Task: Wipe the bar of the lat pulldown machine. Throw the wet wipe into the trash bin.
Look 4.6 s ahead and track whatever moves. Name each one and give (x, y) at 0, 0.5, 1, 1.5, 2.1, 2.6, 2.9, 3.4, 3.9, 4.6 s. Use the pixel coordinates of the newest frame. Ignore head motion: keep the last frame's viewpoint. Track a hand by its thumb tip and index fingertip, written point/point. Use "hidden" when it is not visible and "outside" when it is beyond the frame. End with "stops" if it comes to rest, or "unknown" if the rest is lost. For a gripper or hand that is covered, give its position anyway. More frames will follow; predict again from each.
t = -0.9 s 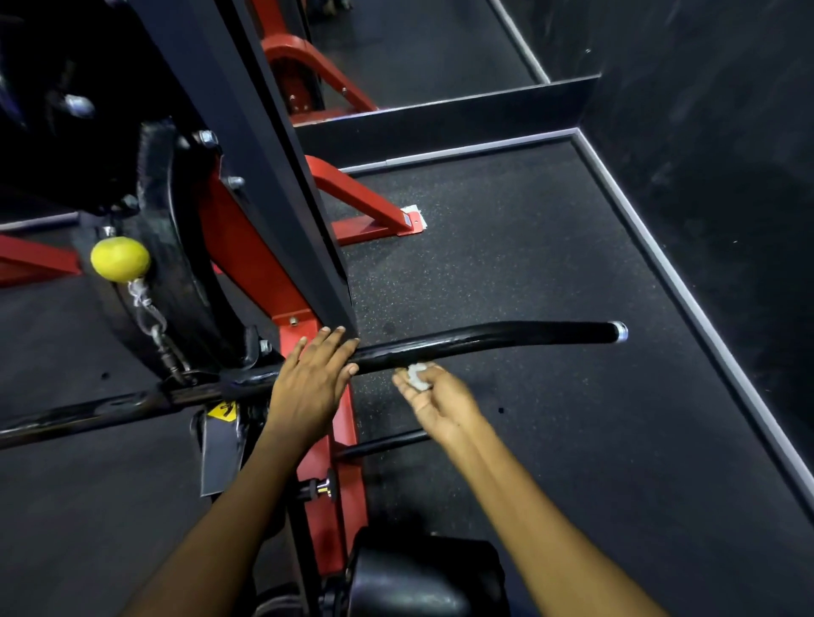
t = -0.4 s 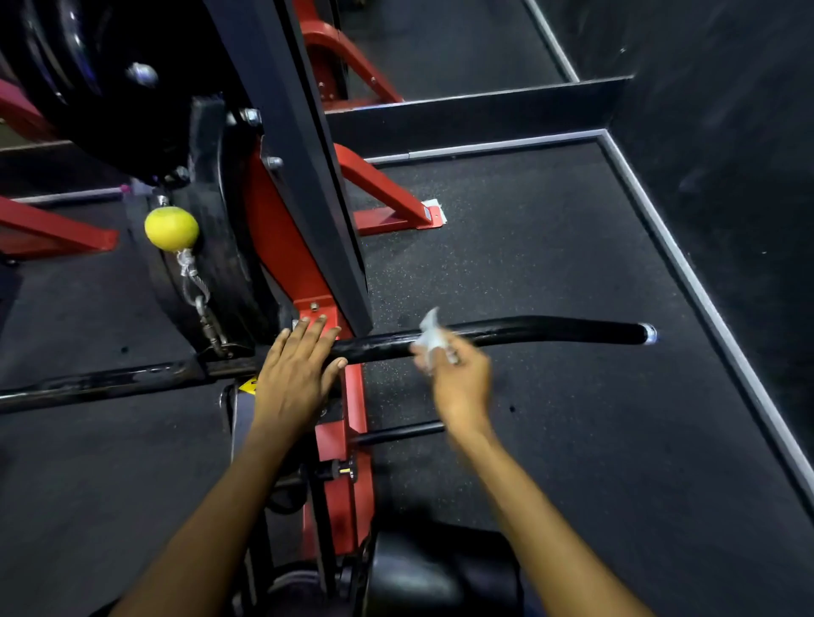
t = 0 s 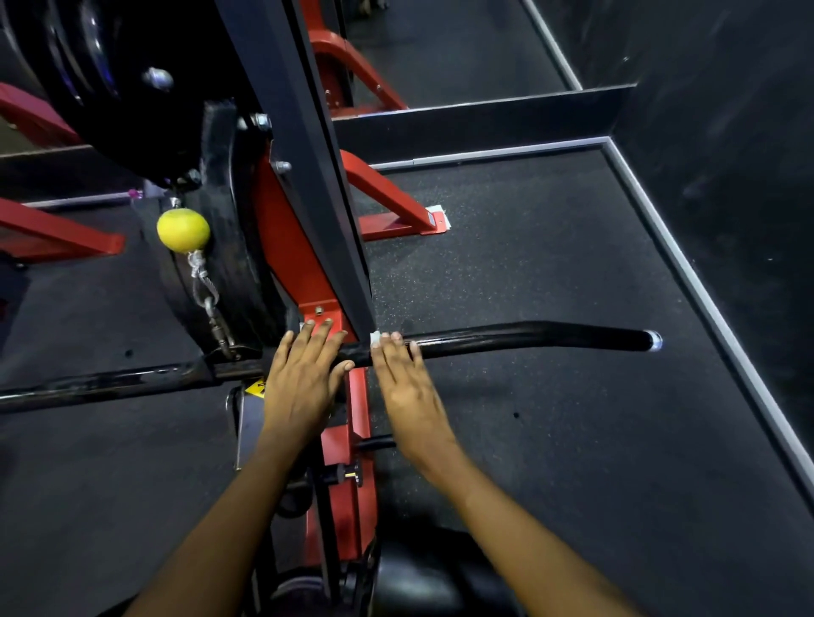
white wet wipe: (379, 338) (380, 337) (380, 336) (425, 343) (547, 274) (515, 481) hidden hidden hidden hidden
left hand: (349, 351)/(332, 340) (348, 350)/(331, 342) (347, 349)/(332, 341) (350, 350)/(332, 331) (375, 325)/(348, 273) outside unknown
right hand: (417, 385)/(386, 342) (430, 345)/(411, 320) (397, 352)/(377, 334) (440, 354)/(424, 340) (559, 303)/(562, 290) (553, 488)/(539, 391) unknown

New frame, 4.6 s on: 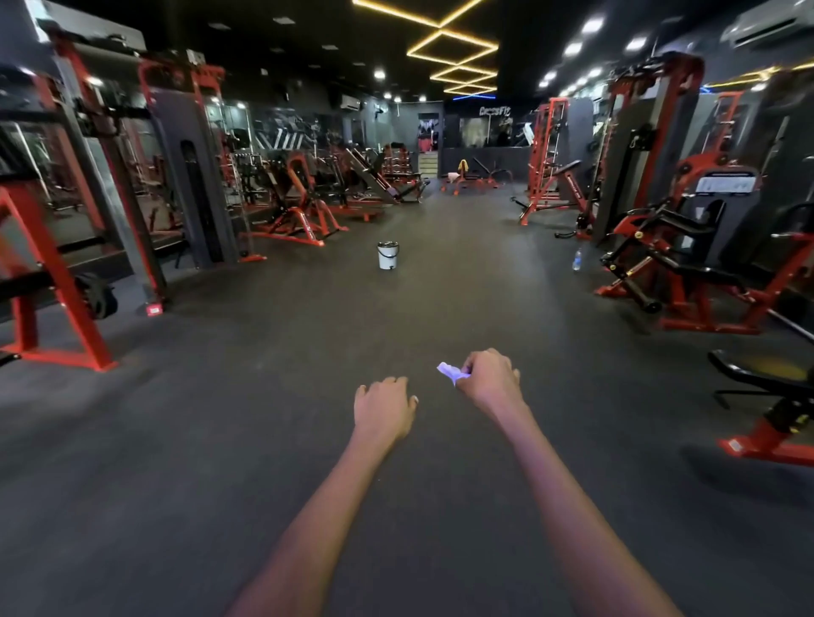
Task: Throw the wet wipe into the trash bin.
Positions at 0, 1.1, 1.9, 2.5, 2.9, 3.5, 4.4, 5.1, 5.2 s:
white wet wipe: (452, 373) (386, 239) (397, 201) (400, 192) (398, 189) (394, 185) (388, 188) (385, 196) (385, 199)
left hand: (414, 394)/(405, 386) (374, 240)/(371, 240) (390, 201)/(388, 201) (393, 193)/(392, 194) (392, 190)/(391, 191) (387, 186)/(386, 187) (382, 188)/(381, 188) (377, 197)/(376, 198) (378, 199)/(376, 201)
right hand: (455, 367)/(463, 381) (384, 234)/(391, 240) (394, 197)/(400, 202) (399, 189)/(402, 192) (398, 188)/(399, 190) (394, 185)/(395, 186) (388, 188)/(388, 188) (386, 196)/(386, 197) (386, 199)/(386, 200)

